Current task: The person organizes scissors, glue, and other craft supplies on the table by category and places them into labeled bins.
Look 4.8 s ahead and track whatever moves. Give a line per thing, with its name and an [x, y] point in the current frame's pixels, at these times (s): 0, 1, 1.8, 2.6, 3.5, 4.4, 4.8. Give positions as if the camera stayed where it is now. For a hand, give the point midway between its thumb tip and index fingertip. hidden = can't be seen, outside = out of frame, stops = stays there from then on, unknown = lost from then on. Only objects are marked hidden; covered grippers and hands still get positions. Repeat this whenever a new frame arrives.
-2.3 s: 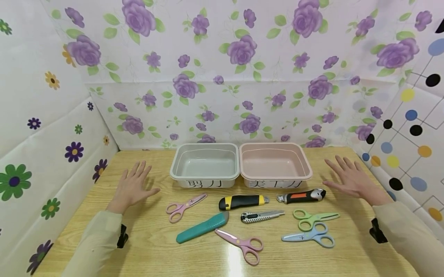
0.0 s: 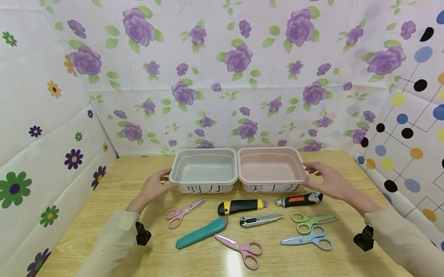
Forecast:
pink scissors: [240, 249] [240, 249] [240, 249] [241, 248] [242, 248] [247, 235] [245, 215]
right hand: [298, 172] [259, 212] [247, 244] [246, 246] [249, 246] [253, 228] [250, 211]

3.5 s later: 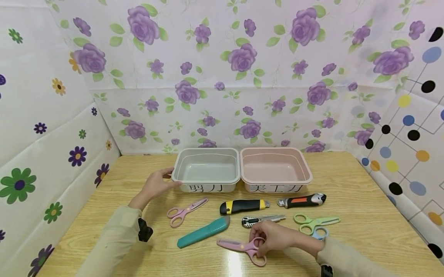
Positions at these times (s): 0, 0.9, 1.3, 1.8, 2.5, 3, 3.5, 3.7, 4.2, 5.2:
pink scissors: [244, 249] [249, 235] [247, 215] [247, 197] [237, 178] [227, 169] [224, 168] [222, 168] [219, 169] [220, 174]
right hand: [251, 246] [256, 228] [252, 211] [250, 193] [239, 174] [230, 167] [227, 166] [225, 166] [222, 165] [219, 163]

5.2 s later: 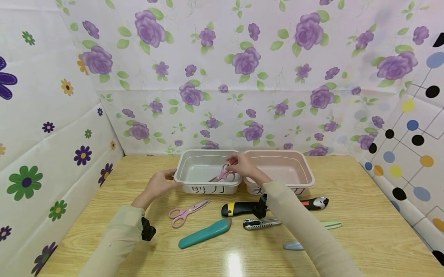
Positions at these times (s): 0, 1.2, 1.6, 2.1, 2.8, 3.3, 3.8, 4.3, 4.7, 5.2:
blue scissors: [300, 246] [300, 246] [300, 246] [300, 246] [300, 246] [300, 246] [314, 240] [313, 241] [312, 241] [307, 239]
right hand: [221, 164] [249, 169] [262, 181] [280, 197] [303, 219] [313, 229] [315, 235] [316, 237] [319, 236] [315, 231]

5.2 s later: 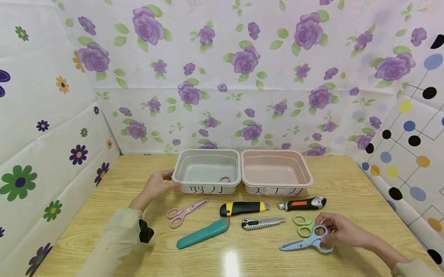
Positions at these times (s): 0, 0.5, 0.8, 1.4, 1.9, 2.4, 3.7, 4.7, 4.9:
blue scissors: [309, 242] [303, 229] [294, 214] [268, 185] [252, 169] [235, 163] [220, 171] [220, 181] [220, 181]
right hand: [313, 231] [306, 218] [297, 203] [273, 175] [256, 161] [240, 157] [223, 163] [220, 163] [223, 160]

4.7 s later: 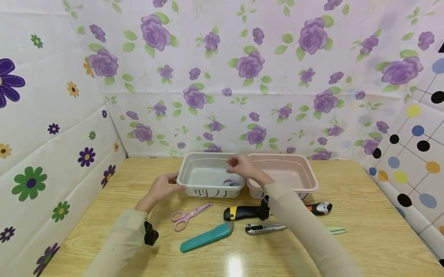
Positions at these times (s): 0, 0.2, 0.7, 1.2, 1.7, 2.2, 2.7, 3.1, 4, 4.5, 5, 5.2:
green scissors: [319, 231] [319, 231] [319, 231] [319, 231] [319, 231] [319, 231] [319, 231] [320, 232] [311, 225] [296, 206] [274, 186] [266, 182]
right hand: [225, 166] [227, 163] [249, 165] [276, 178] [311, 198] [328, 218] [328, 228] [329, 230] [326, 224] [311, 204] [288, 184] [279, 180]

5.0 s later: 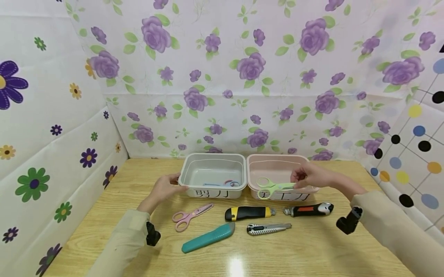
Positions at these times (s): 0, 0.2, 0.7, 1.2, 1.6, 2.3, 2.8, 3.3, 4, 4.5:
green scissors: [275, 187] [267, 182] [245, 166] [233, 167] [227, 169] [218, 177] [210, 184] stops
right hand: [289, 185] [280, 180] [258, 166] [246, 165] [239, 167] [227, 173] [225, 168] [218, 173] [198, 201] [197, 203]

